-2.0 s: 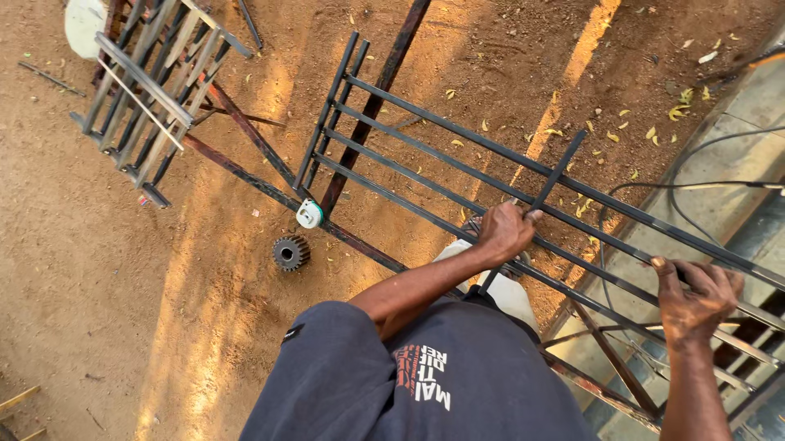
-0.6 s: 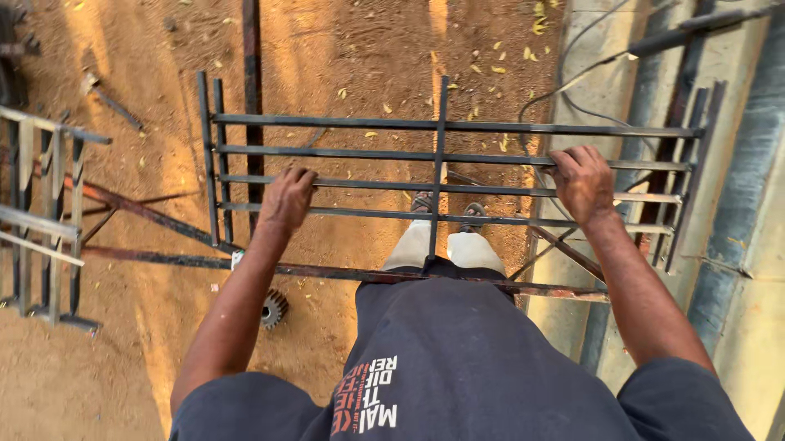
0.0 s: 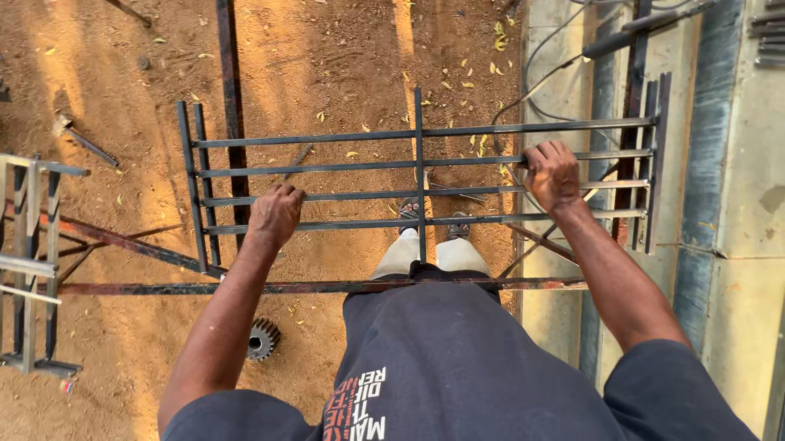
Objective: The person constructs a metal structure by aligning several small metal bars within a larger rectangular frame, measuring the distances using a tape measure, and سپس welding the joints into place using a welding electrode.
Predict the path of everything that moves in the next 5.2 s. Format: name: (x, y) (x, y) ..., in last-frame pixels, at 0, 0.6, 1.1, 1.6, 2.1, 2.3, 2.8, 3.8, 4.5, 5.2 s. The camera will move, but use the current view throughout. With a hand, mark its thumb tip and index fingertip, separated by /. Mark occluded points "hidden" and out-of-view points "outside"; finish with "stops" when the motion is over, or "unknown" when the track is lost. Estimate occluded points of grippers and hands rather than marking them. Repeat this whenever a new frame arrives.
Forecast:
left hand: (296, 199)/(298, 197) (298, 207)/(297, 200) (283, 204)/(287, 199) (283, 205)/(288, 199) (277, 206)/(284, 200) (263, 203)/(273, 195) (265, 193)/(269, 190) (270, 242)/(269, 225) (260, 231)/(260, 225) (306, 231)/(299, 222)
right hand: (526, 156)/(526, 157) (528, 165)/(527, 164) (540, 160)/(539, 163) (540, 158)/(538, 158) (572, 171)/(566, 163) (577, 169)/(574, 167) (570, 163)/(565, 157) (577, 224)/(576, 214) (596, 215)/(589, 214) (545, 214)/(566, 227)

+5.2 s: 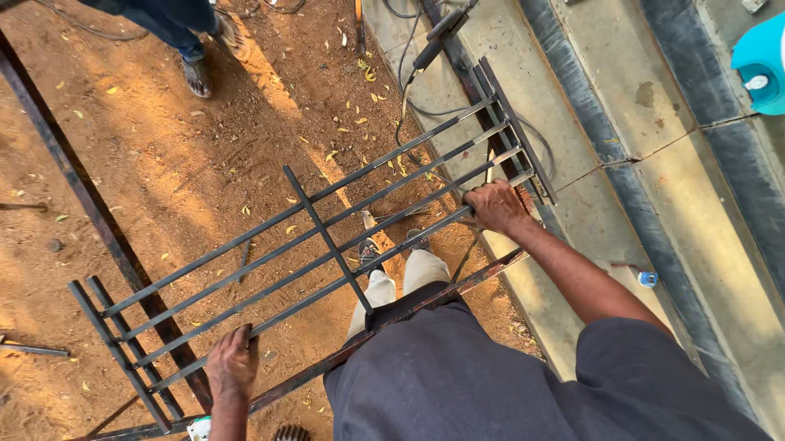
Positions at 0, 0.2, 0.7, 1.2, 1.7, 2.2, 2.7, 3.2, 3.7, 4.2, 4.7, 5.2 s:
white and green tape measure: (200, 429) (200, 429) (200, 429) (200, 429) (200, 429) (200, 429) (194, 426) (253, 390) (309, 294) (338, 243) (519, 58) (501, 64)
left hand: (256, 331)/(247, 327) (276, 319)/(269, 314) (267, 314)/(270, 315) (286, 305)/(284, 297) (290, 295)/(298, 290) (293, 295)/(292, 278) (216, 387)/(175, 408) (277, 353)/(283, 340) (186, 382)/(191, 379) (214, 359)/(227, 350) (238, 342)/(245, 334) (233, 350)/(242, 343)
right hand: (459, 206)/(482, 209) (463, 201)/(473, 206) (457, 206)/(461, 213) (457, 206)/(464, 213) (472, 207)/(465, 202) (465, 187)/(464, 173) (362, 275)/(349, 264) (270, 379)/(244, 374) (343, 263)/(322, 258) (343, 246)/(327, 244) (513, 63)/(501, 68) (503, 64)/(489, 66)

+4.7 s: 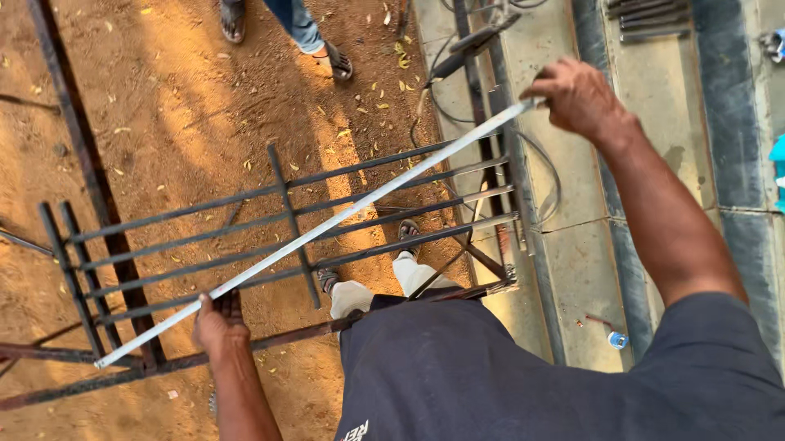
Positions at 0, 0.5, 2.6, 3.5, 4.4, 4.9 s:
white and green tape measure: (541, 98) (523, 100) (553, 235) (563, 245) (542, 268) (537, 271)
left hand: (200, 297)/(209, 291) (193, 304)/(204, 298) (191, 221)/(200, 224) (209, 217)/(203, 215) (183, 229)/(197, 237) (185, 228)/(198, 235)
right hand: (539, 98)/(525, 99) (529, 96)/(514, 94) (525, 230)/(526, 220) (550, 251)/(549, 232) (538, 273)/(539, 266) (535, 278)/(536, 271)

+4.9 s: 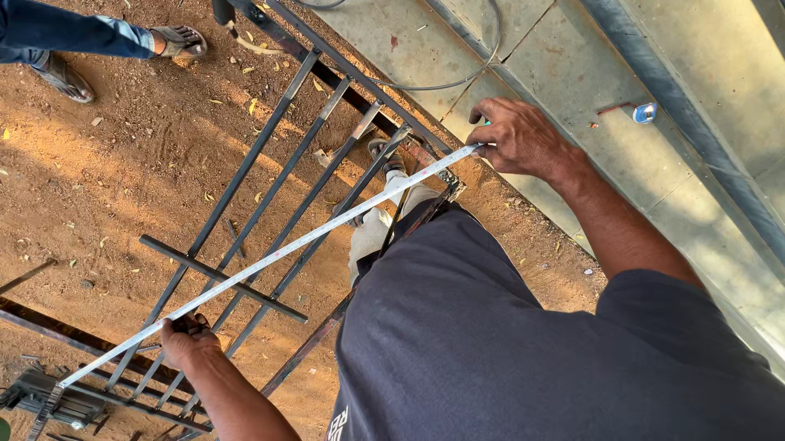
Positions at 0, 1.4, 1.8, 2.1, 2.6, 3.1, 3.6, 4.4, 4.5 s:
white and green tape measure: (483, 137) (408, 153) (276, 300) (255, 359) (238, 398) (230, 421) stops
left hand: (162, 322)/(176, 320) (157, 337)/(172, 336) (287, 308)/(294, 291) (255, 349)/(247, 351) (248, 380)/(223, 401) (239, 394)/(207, 418) (224, 362)/(200, 365) (288, 344)/(277, 341) (298, 349)/(287, 348)
right hand: (477, 154)/(474, 147) (404, 165)/(392, 154) (279, 307)/(252, 304) (285, 366)/(238, 357) (288, 327)/(261, 309) (284, 345)/(252, 333) (301, 314)/(275, 298) (268, 206)/(252, 189) (239, 58)/(235, 13)

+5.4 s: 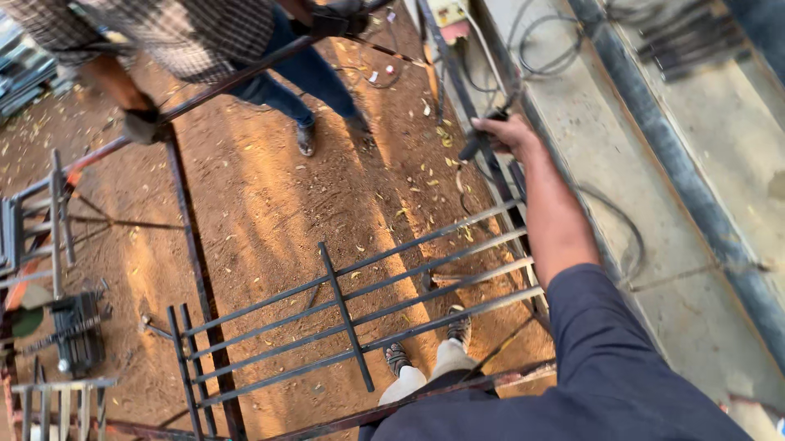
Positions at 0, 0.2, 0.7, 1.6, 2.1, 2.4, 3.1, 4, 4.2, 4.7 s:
long rectangular metal grille frame: (346, 315) (346, 315) (346, 315) (365, 298) (361, 295) (365, 291) (328, 317) stops
white and green tape measure: outside outside outside outside outside outside (242, 440) (334, 385) (353, 378) (419, 337)
black welding electrode holder: (487, 130) (506, 128) (742, 303) (577, 380) (547, 369) stops
right hand: (470, 123)/(483, 125) (491, 122)/(509, 119) (695, 300)/(761, 300) (562, 340)/(604, 356) (509, 367)/(546, 381) (489, 376)/(518, 378) (386, 337)/(392, 326) (339, 389)/(334, 367) (358, 380)/(352, 354) (419, 336)/(418, 321)

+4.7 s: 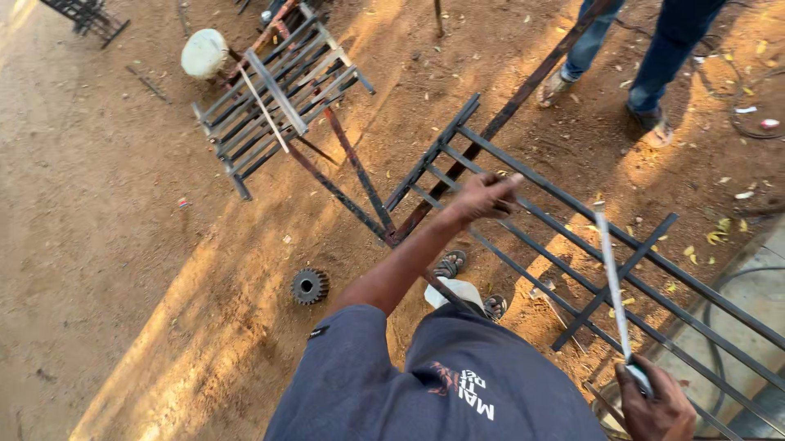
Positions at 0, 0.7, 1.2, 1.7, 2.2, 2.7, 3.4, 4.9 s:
white and green tape measure: (638, 377) (659, 396) (654, 393) (651, 400) outside (758, 417) (773, 369) (774, 361)
short square metal bar: hidden hidden hidden (525, 217) (532, 221) (582, 257) (574, 268) (571, 267)
left hand: (520, 179)/(514, 191) (495, 176)/(488, 170) (508, 215)/(490, 197) (504, 219)/(496, 202) (527, 223)/(519, 228) (582, 261)/(574, 259) (578, 265)/(570, 263) (575, 267)/(567, 265)
right hand: (619, 368)/(633, 358) (640, 382)/(659, 373) (635, 382)/(655, 372) (634, 387)/(654, 378) (658, 424)/(683, 426) (737, 412)/(748, 401) (750, 370)/(754, 362) (747, 362)/(754, 358)

